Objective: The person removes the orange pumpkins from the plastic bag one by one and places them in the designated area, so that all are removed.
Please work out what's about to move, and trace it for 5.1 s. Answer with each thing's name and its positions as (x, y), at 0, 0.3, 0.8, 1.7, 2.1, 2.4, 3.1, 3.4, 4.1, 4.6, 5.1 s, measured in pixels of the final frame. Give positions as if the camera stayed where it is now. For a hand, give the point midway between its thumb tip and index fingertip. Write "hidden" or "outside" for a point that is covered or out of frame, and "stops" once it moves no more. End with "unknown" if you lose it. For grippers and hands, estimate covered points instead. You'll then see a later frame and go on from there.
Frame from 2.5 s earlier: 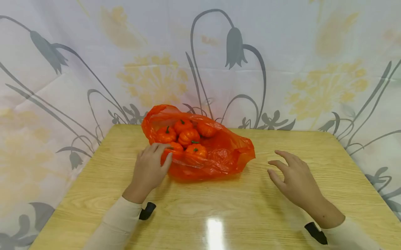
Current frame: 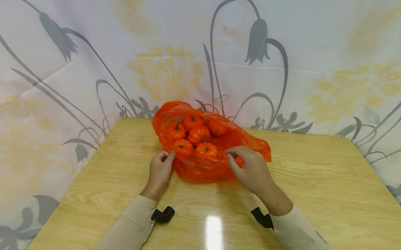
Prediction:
right hand: (228, 156) (219, 149) (208, 142) (208, 148) (207, 152) (208, 154) (208, 155) (208, 155) (207, 155) (207, 153) (209, 150)

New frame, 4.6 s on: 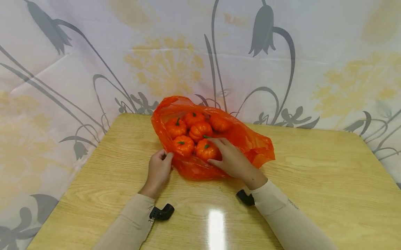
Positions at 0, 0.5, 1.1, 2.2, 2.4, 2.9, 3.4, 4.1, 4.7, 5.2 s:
small orange pumpkin: (207, 149) (208, 145) (210, 147) (211, 151) (211, 151) (214, 152) (224, 149) (235, 148) (263, 135) (272, 133)
right hand: (208, 150) (210, 147) (212, 149) (214, 154) (214, 154) (218, 155) (228, 153) (239, 152) (266, 138) (276, 134)

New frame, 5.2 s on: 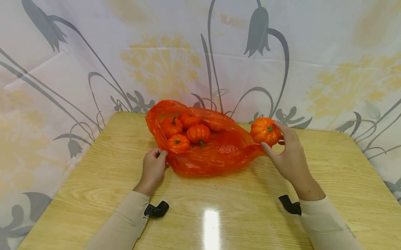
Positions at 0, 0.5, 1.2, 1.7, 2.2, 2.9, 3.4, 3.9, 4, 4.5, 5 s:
small orange pumpkin: (266, 132) (279, 129) (280, 141) (279, 146) stops
red-orange plastic bag: (204, 140) (204, 139) (204, 139) (204, 139) (204, 139) (203, 139) (200, 138) stops
right hand: (270, 134) (282, 131) (280, 139) (279, 145) (280, 146) (281, 138) (256, 144) (231, 151) (225, 150) (197, 142) (193, 137)

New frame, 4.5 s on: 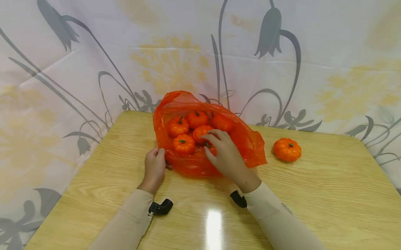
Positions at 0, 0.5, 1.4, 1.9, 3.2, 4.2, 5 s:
small orange pumpkin: (203, 135) (203, 135) (203, 136) (203, 136) (209, 139) (219, 147) (234, 153)
right hand: (205, 143) (200, 138) (200, 138) (201, 139) (207, 141) (219, 151) (235, 155)

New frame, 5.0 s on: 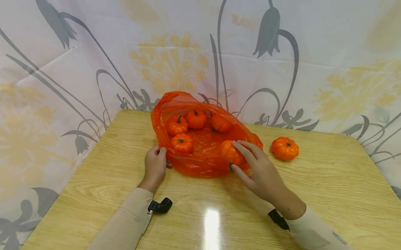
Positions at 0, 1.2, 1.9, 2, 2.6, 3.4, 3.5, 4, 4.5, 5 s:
small orange pumpkin: (233, 152) (260, 152) (275, 145) (277, 145) (290, 144) (305, 144) (308, 143) (314, 144) (316, 147) (314, 148)
right hand: (234, 154) (261, 154) (276, 143) (278, 143) (296, 137) (316, 136) (320, 137) (327, 138) stops

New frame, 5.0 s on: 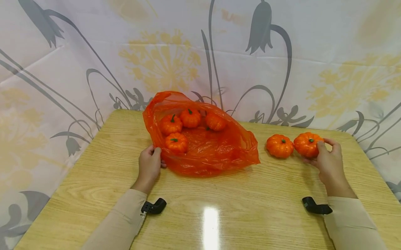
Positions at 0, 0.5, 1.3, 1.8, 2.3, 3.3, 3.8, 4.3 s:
right hand: (320, 138) (315, 140) (315, 142) (322, 136) (303, 137) (261, 152) (250, 155) (238, 153)

